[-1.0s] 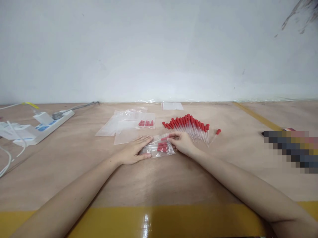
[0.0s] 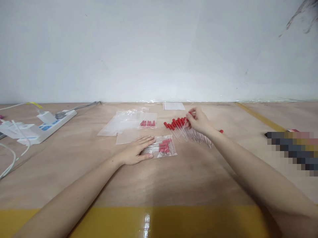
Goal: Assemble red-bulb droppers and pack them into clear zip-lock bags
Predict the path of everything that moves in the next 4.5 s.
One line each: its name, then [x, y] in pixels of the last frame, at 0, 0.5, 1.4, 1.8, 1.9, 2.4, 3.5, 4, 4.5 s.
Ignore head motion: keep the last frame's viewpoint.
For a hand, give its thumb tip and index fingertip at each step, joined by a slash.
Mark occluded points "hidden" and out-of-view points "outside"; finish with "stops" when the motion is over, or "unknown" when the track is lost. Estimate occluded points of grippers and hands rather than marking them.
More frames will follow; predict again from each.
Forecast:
clear zip-lock bag: [160, 147] [160, 147] [158, 145] [156, 145] [156, 145] [156, 146] [159, 145] [153, 111] [142, 118]
clear zip-lock bag: [132, 136] [132, 136] [132, 136] [132, 136] [132, 136] [132, 136] [130, 136] [124, 137] [123, 134]
red-bulb dropper: [186, 123] [179, 134] [161, 136] [158, 139] [158, 139] [155, 140] hidden hidden hidden
left hand: [152, 156]/[156, 140] [152, 156]/[156, 140] [152, 156]/[149, 129] [153, 156]/[154, 138] [153, 156]/[153, 138] [153, 156]/[154, 138] [135, 133]/[132, 129] [124, 134]/[118, 131] [122, 131]/[120, 129]
right hand: [186, 114]/[189, 113] [186, 127]/[191, 128] [168, 135]/[169, 132] [168, 139]/[167, 135] [167, 140]/[167, 135] [165, 137]/[163, 140] [169, 139]/[175, 137] [166, 110]/[165, 108] [143, 123]/[143, 125]

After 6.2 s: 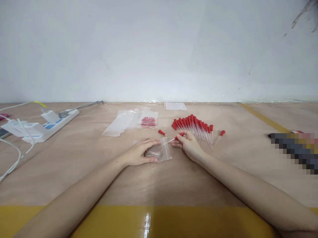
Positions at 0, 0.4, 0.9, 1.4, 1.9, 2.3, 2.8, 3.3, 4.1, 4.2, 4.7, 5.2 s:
clear zip-lock bag: [155, 150] [154, 149] [158, 148] [160, 149] [161, 148] [163, 146] stops
red-bulb dropper: [173, 139] [163, 145] [157, 147] [158, 154] [160, 151] stops
red-bulb dropper: [167, 136] [167, 136] [167, 136] [167, 136] [168, 125] [190, 127] [173, 140] [164, 144] [160, 148] stops
red-bulb dropper: hidden hidden hidden hidden hidden hidden hidden hidden [181, 127] [181, 126] [183, 125] [181, 136]
left hand: [157, 161]/[161, 142] [157, 158]/[161, 142] [146, 158]/[153, 144] [145, 159]/[152, 151] [146, 159]/[153, 150] [150, 156]/[156, 146] [150, 154]/[155, 137] [150, 155]/[155, 138] [148, 149]/[152, 144] [149, 153]/[153, 146] [149, 151]/[153, 147] [148, 151]/[153, 138]
right hand: [176, 134]/[180, 133] [168, 147]/[170, 144] [164, 146]/[166, 147] [174, 154]/[171, 155] [163, 122]/[166, 123] [191, 119]/[194, 118] [181, 134]/[183, 132] [173, 142]/[175, 140] [177, 125]/[179, 127] [176, 126]/[178, 125] [181, 123]/[183, 118] [184, 132]/[189, 129]

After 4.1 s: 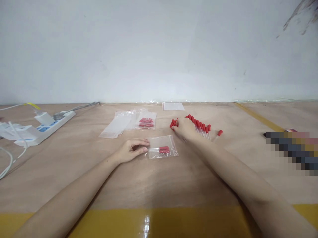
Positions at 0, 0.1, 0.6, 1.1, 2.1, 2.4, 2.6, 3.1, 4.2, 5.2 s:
red-bulb dropper: [179, 128] [179, 127] [181, 126] [179, 137] [158, 146] [158, 146] [158, 146] [158, 146] hidden hidden
red-bulb dropper: hidden hidden hidden hidden [177, 131] [177, 130] [178, 130] [188, 133] [161, 145] [158, 143]
red-bulb dropper: hidden hidden hidden hidden hidden hidden hidden [176, 131] [176, 131] [182, 123]
left hand: [146, 150]/[150, 146] [147, 154]/[151, 147] [147, 153]/[152, 148] [147, 153]/[151, 140] [147, 152]/[153, 145] [147, 152]/[152, 146] [147, 151]/[152, 146] [147, 152]/[153, 146] [148, 152]/[152, 140] [147, 152]/[151, 144]
right hand: [175, 126]/[177, 128] [174, 127]/[176, 126] [179, 124]/[181, 119] [183, 132]/[187, 130] [174, 132]/[174, 133] [170, 130]/[173, 128] [175, 128]/[174, 129] [187, 129]/[195, 121] [171, 144]/[171, 135] [180, 116]/[180, 114]

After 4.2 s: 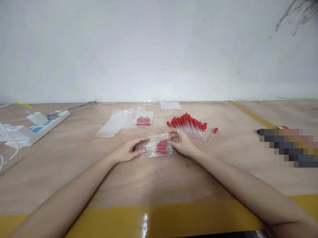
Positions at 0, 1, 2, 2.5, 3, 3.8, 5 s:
clear zip-lock bag: [157, 145] [159, 146] [157, 145] [156, 145] [157, 145] [154, 115] [152, 116]
clear zip-lock bag: hidden [111, 126] [111, 126] [111, 126] [111, 126] [114, 124] [164, 145]
red-bulb dropper: [173, 129] [179, 122] [160, 140] [155, 138] [154, 139] hidden hidden
left hand: [145, 150]/[150, 138] [145, 151]/[149, 143] [145, 150]/[150, 138] [145, 150]/[149, 139] [145, 151]/[149, 142] [118, 128]/[110, 124] [152, 155]/[158, 145]
right hand: [169, 142]/[168, 133] [177, 114]/[177, 112] [167, 139]/[169, 136] [163, 136]/[165, 135] [164, 137]/[166, 139] [162, 113]/[160, 111] [180, 120]/[181, 123]

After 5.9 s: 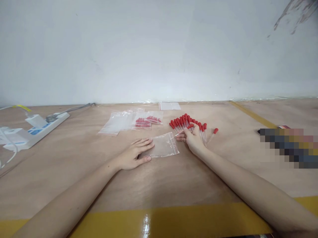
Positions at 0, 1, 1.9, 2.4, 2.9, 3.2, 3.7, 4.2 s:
clear zip-lock bag: hidden [157, 145] [160, 143] [162, 145] [164, 145] stops
red-bulb dropper: [183, 131] [167, 143] [162, 146] stops
red-bulb dropper: hidden hidden hidden hidden [179, 127] [179, 125] [188, 130] [168, 140]
right hand: [184, 128]/[188, 124] [170, 144]/[173, 138] [172, 142]/[175, 144] [174, 139]/[177, 141] [175, 126]/[175, 125] [175, 126]/[174, 125] [189, 127]/[196, 122] [175, 140]/[176, 138]

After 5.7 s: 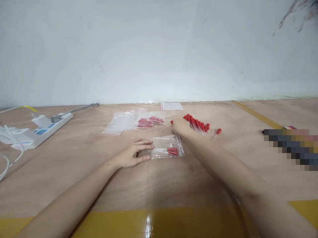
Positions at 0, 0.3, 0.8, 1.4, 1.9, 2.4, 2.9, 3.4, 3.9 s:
red-bulb dropper: [177, 128] [189, 128] [186, 136] [166, 146] stops
red-bulb dropper: hidden hidden hidden hidden [182, 129] [182, 128] [194, 132] [188, 136] [173, 141]
left hand: [150, 158]/[155, 148] [150, 158]/[155, 148] [150, 158]/[156, 148] [150, 158]/[154, 141] [150, 158]/[155, 146] [150, 159]/[155, 146] [150, 152]/[155, 146] [150, 153]/[155, 146] [150, 153]/[154, 140]
right hand: [175, 127]/[174, 124] [190, 121]/[190, 123] [191, 132]/[197, 128] [176, 146]/[172, 145] [180, 129]/[180, 131] [177, 127]/[177, 128] [194, 126]/[201, 123] [188, 132]/[194, 130] [177, 141]/[182, 137]

